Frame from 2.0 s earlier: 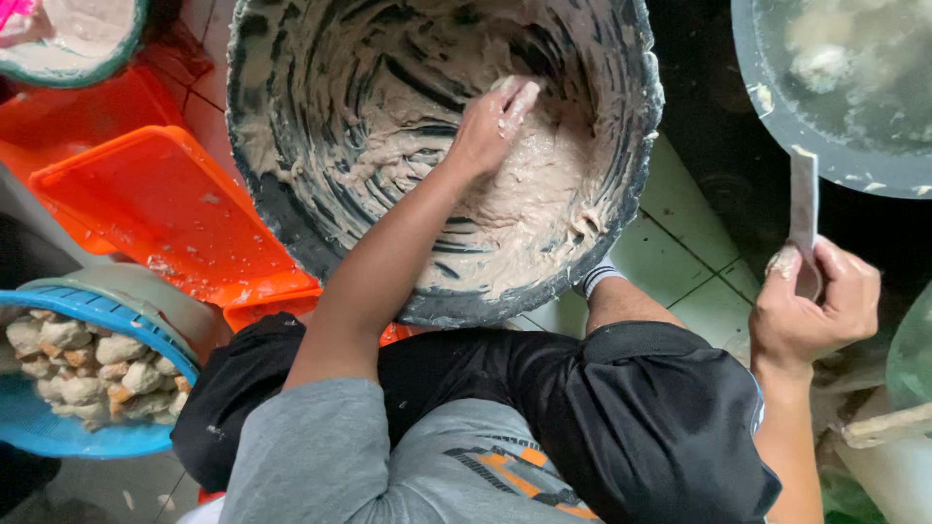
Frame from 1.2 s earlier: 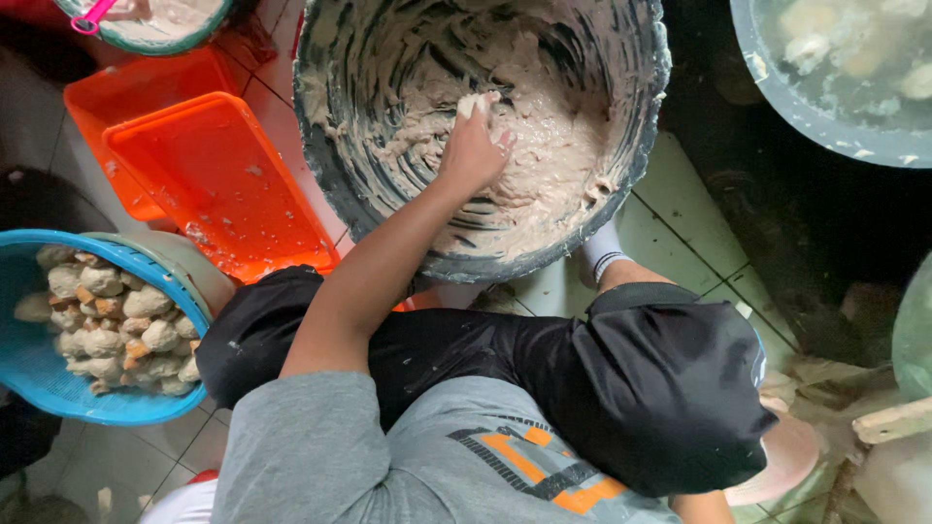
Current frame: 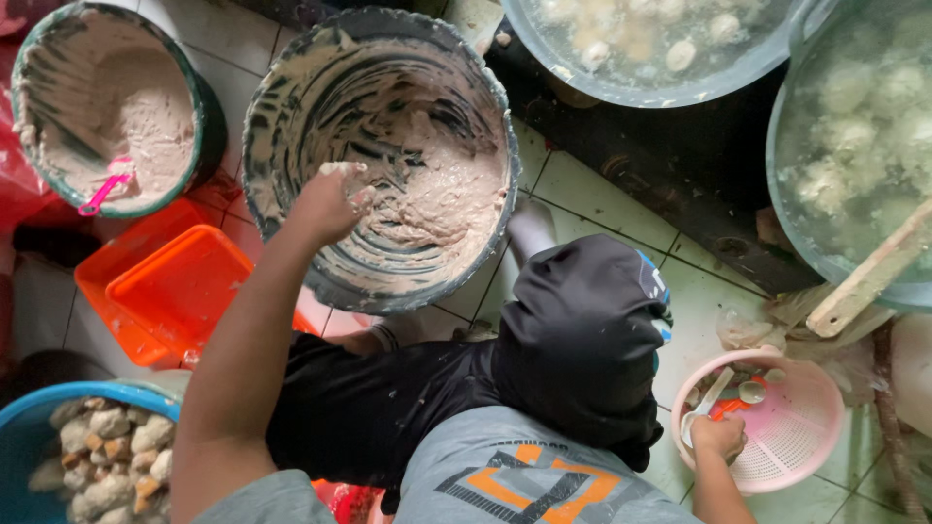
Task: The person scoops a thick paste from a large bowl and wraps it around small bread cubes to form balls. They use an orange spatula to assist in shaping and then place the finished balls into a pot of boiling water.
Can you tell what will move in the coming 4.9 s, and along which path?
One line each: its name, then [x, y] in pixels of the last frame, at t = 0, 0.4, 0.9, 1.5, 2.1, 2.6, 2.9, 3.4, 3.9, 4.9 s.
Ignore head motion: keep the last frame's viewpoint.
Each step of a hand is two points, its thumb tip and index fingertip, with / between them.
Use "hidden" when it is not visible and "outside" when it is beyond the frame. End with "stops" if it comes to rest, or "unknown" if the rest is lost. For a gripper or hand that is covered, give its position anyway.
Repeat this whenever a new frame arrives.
left hand: [368, 195]/[358, 171] [374, 201]/[369, 172] [418, 233]/[406, 190] [406, 201]/[386, 170] [400, 217]/[386, 183] [390, 215]/[371, 188] [389, 217]/[373, 188] [384, 221]/[372, 191] [406, 212]/[387, 181] [499, 180]/[494, 141]
right hand: [707, 412]/[730, 407] [670, 357]/[696, 347] [705, 303]/[709, 289] [440, 323]/[439, 284] [466, 319]/[469, 285] [470, 326]/[476, 296] [467, 324]/[477, 298] [470, 326]/[476, 300] [473, 330]/[479, 300] [481, 323]/[491, 294]

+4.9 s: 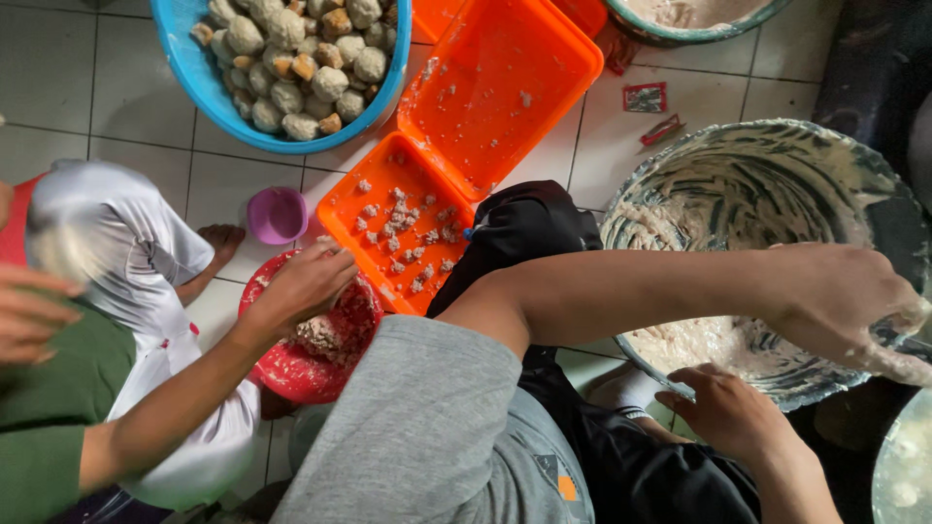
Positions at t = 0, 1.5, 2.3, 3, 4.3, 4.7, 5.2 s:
left hand: [920, 382]/[907, 334] [757, 260]/[746, 213] [749, 266]/[742, 216] [791, 280]/[792, 230] [777, 277]/[774, 226] [779, 278]/[779, 227] [754, 267]/[761, 222]
right hand: [663, 395]/[675, 378] [668, 394]/[685, 378] [659, 392]/[676, 376] [678, 364]/[667, 343] [675, 361]/[665, 353] [676, 362]/[666, 355] [670, 370]/[673, 368]

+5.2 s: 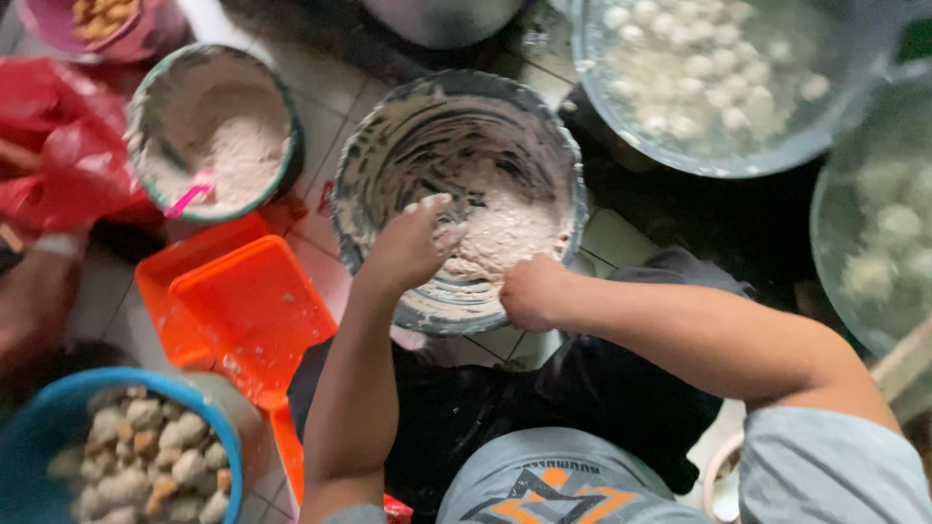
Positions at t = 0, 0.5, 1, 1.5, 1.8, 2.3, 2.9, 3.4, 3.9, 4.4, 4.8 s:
left hand: [463, 229]/[443, 196] [465, 228]/[445, 197] [460, 232]/[453, 200] [483, 224]/[472, 189] [500, 193]/[489, 184] [488, 128]/[478, 109] [427, 170]/[413, 149] [397, 176]/[387, 150] [388, 153]/[373, 135] [499, 117]/[488, 103] [533, 212]/[532, 198]
right hand: [523, 319]/[529, 312] [515, 330]/[524, 308] [519, 327]/[524, 305] [528, 321]/[537, 292] [528, 322]/[536, 293] [522, 323]/[527, 298] [522, 315]/[529, 300] [527, 321]/[528, 306] [532, 329]/[540, 304] [531, 324]/[539, 294] [555, 315]/[550, 302]

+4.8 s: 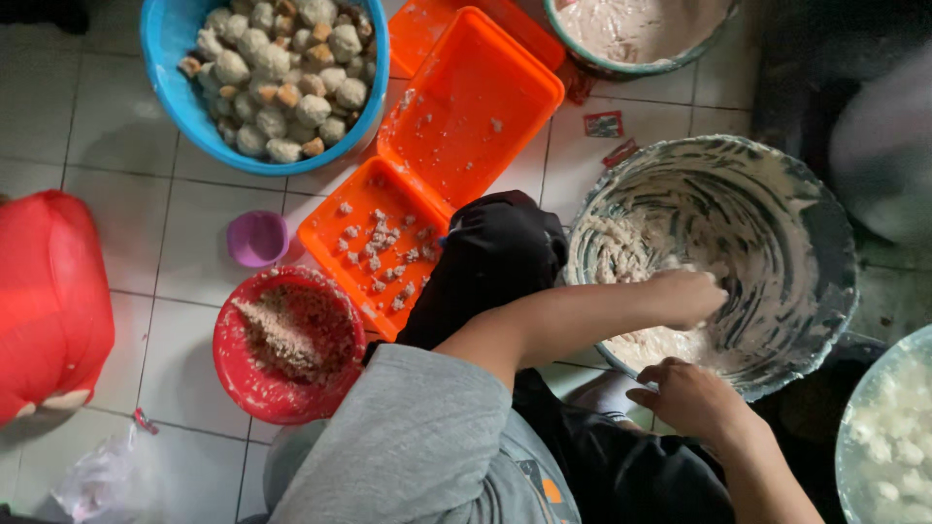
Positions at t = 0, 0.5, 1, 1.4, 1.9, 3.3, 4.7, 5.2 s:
left hand: [695, 318]/[704, 309] [793, 305]/[804, 294] [784, 315]/[799, 309] [766, 307]/[801, 302] [768, 304]/[785, 301] [769, 302]/[783, 298] [687, 271]/[708, 237] [628, 205]/[643, 178]
right hand: [640, 400]/[635, 385] [651, 401]/[656, 394] [678, 413]/[674, 409] [700, 416]/[663, 411] [701, 411]/[664, 406] [680, 402]/[666, 399] [788, 392]/[799, 368] outside

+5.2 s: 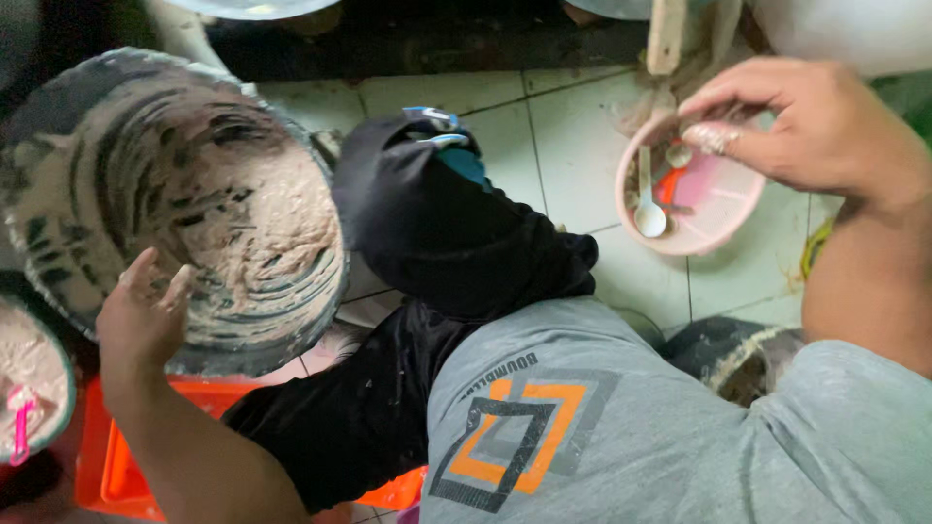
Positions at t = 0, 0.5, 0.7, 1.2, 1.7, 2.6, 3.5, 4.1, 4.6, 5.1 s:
orange spatula: [670, 183] [670, 183] [670, 183] [677, 176] [676, 180] hidden [193, 155] [190, 148] stops
left hand: [190, 275]/[152, 251] [182, 254]/[141, 230] [179, 257]/[137, 236] [166, 258]/[129, 235] [159, 269]/[113, 246] [175, 303]/[128, 273] [155, 319]/[111, 286] [157, 312]/[102, 273] stops
right hand: [711, 138]/[698, 110] [647, 220]/[659, 202] [636, 215]/[663, 190] [666, 204]/[678, 199] [641, 186]/[664, 181] outside/[581, 9] [155, 187]/[156, 153] [171, 189]/[147, 144] [176, 196]/[156, 144] [185, 192]/[154, 144]

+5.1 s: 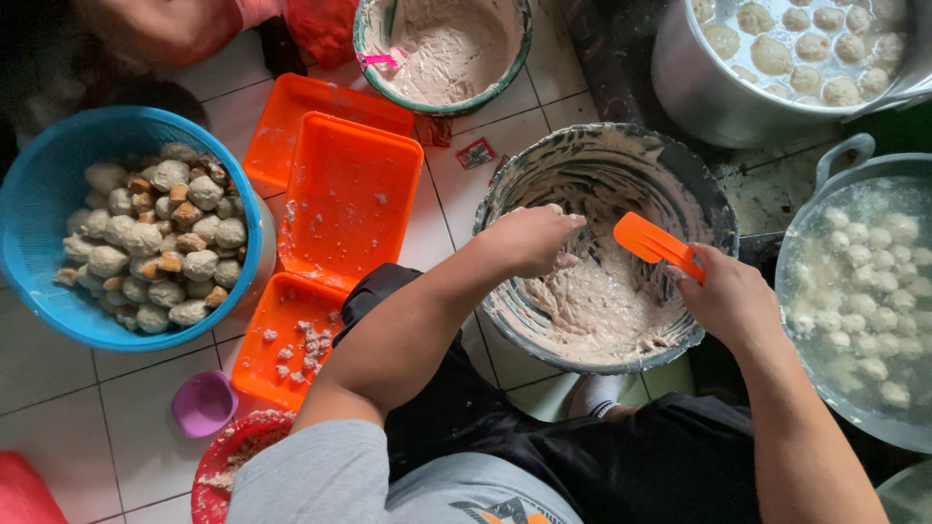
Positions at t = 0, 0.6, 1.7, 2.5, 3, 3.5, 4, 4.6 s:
orange spatula: [660, 246] [661, 249] [661, 250] [679, 238] [678, 241] [683, 236] stops
right hand: [670, 273]/[692, 244] [669, 275]/[691, 250] [669, 273]/[689, 252] [700, 276]/[706, 239] [685, 272]/[699, 240] [703, 279]/[699, 243] [703, 279]/[707, 237] [700, 278]/[706, 232]

